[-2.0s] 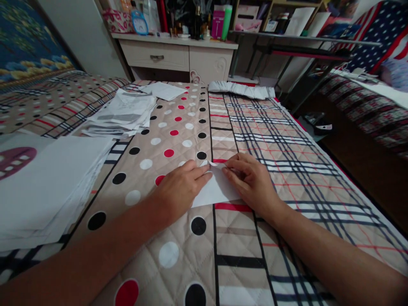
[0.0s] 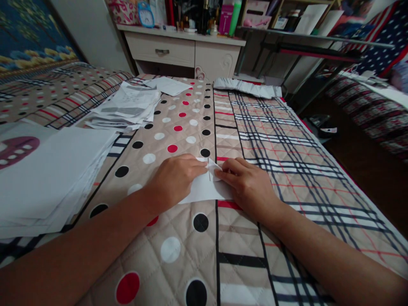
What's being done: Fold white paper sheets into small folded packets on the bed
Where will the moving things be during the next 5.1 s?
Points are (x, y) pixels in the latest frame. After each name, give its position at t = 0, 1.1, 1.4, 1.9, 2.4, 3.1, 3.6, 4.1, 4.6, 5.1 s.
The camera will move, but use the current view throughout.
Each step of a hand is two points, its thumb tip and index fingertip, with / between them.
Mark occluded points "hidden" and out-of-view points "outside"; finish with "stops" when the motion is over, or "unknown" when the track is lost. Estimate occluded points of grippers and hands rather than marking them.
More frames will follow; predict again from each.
left hand: (192, 170)/(208, 172) (194, 174)/(214, 171) (194, 175)/(214, 172) (190, 176)/(216, 176) (191, 175)/(215, 180) (197, 161)/(203, 158) (198, 174)/(205, 173) (197, 176)/(208, 177) (191, 174)/(208, 176) (195, 176)/(211, 180)
right hand: (226, 177)/(216, 176) (229, 177)/(220, 177) (230, 177)/(223, 177) (237, 184)/(234, 187) (219, 166)/(218, 163) (219, 170)/(214, 164) (212, 176)/(214, 167) stops

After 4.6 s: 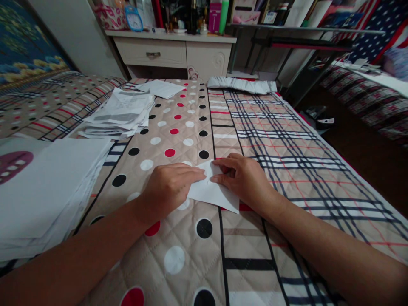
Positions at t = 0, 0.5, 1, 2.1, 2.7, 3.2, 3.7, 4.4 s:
folded white paper sheet: (208, 185) (209, 185) (209, 186) (205, 183) (199, 177) stops
left hand: (191, 178)/(208, 178) (194, 180)/(211, 182) (191, 183)/(210, 183) (191, 179)/(197, 172) (202, 159)/(198, 160) (192, 174)/(193, 178) (196, 193)/(195, 186) (194, 189)/(189, 183)
right hand: (214, 177)/(214, 168) (214, 176)/(213, 168) (216, 176)/(214, 167) (217, 172)/(209, 153) (215, 192)/(228, 202) (212, 175)/(215, 180) (212, 180)/(216, 188) (211, 201)/(199, 185)

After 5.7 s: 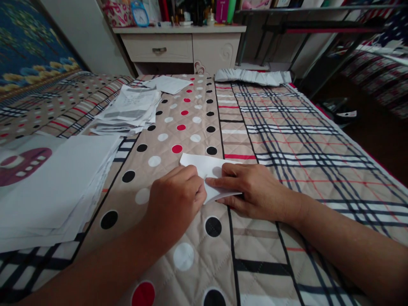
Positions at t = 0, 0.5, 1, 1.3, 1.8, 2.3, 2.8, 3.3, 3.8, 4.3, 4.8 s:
left hand: (198, 183)/(199, 191) (198, 184)/(198, 193) (190, 165)/(181, 153) (196, 167)/(191, 148) (183, 155)/(186, 143) (198, 189)/(203, 186) (201, 199)/(201, 185) (204, 202)/(205, 189) (204, 201)/(205, 202) (208, 196)/(203, 198) (207, 195)/(205, 200)
right hand: (220, 201)/(208, 185) (220, 201)/(206, 177) (220, 201)/(208, 185) (220, 201)/(208, 186) (220, 200)/(208, 185) (220, 200)/(207, 185) (219, 201)/(206, 185) (218, 176)/(224, 187) (216, 178)/(218, 183) (216, 175)/(226, 181) (213, 178)/(214, 182)

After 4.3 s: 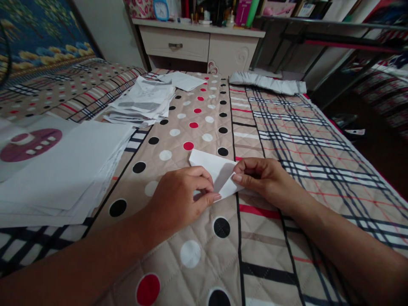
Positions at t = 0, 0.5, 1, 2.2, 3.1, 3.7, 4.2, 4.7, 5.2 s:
folded white paper sheet: (217, 173) (216, 173) (217, 173) (216, 174) (214, 173) (217, 174) (236, 172) (244, 191) (241, 201)
left hand: (218, 196)/(213, 198) (216, 195)/(214, 200) (218, 198)/(213, 200) (218, 194)/(216, 201) (217, 195)/(220, 187) (225, 202)/(225, 194) (215, 186)/(226, 185) (233, 184)/(238, 188) (233, 184)/(236, 184)
right hand: (230, 176)/(238, 183) (225, 179)/(225, 184) (225, 178)/(226, 177) (222, 179)/(223, 175) (222, 178)/(224, 174) (224, 165)/(227, 159) (245, 170)/(253, 173) (264, 182)/(267, 185) (253, 200)/(267, 208)

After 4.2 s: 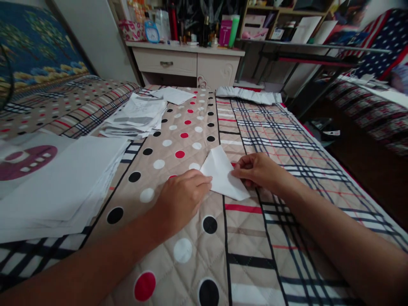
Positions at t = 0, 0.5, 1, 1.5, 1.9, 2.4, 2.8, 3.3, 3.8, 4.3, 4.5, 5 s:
folded white paper sheet: (222, 175) (228, 190) (228, 200) (224, 184) (222, 172) (223, 172) (222, 169) (224, 168) (228, 152) (229, 156) (229, 157) (224, 148)
left hand: (204, 188)/(214, 187) (219, 185)/(224, 189) (220, 186)/(223, 185) (221, 172)/(220, 157) (226, 159)/(223, 150) (215, 150)/(212, 157) (206, 142)/(202, 156) (204, 140)/(200, 156) (197, 134)/(204, 151) (209, 146)/(204, 156) (211, 150)/(206, 158) (206, 145)/(203, 153)
right hand: (230, 173)/(237, 175) (243, 181)/(247, 184) (237, 199)/(249, 204) (234, 178)/(237, 182) (231, 173)/(235, 145) (239, 156)/(237, 162) (246, 154)/(245, 161) (245, 152)/(243, 159) (251, 148)/(249, 154) (250, 149)/(249, 157) (251, 148)/(250, 154) (248, 152)/(252, 143)

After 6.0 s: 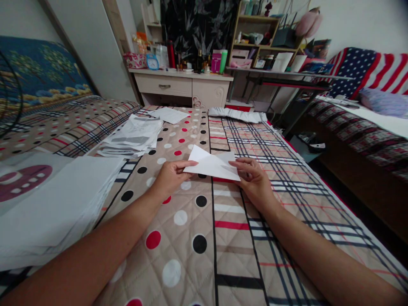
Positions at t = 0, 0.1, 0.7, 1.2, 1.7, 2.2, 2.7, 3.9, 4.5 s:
folded white paper sheet: (212, 165) (213, 167) (212, 171) (211, 175) (211, 170) (212, 170) (211, 169) (209, 166) (206, 168)
left hand: (199, 174)/(198, 163) (199, 174)/(199, 166) (191, 179)/(199, 182) (194, 183)/(200, 178) (197, 172)/(197, 177) (196, 171)/(190, 175) (197, 171)/(191, 172) (196, 173)/(195, 176) (194, 176)/(187, 178)
right hand: (232, 176)/(230, 163) (231, 178)/(227, 167) (225, 184)/(220, 185) (228, 188)/(218, 178) (228, 174)/(221, 173) (224, 170)/(232, 172) (223, 170)/(233, 171) (225, 172)/(229, 179) (226, 173)/(234, 178)

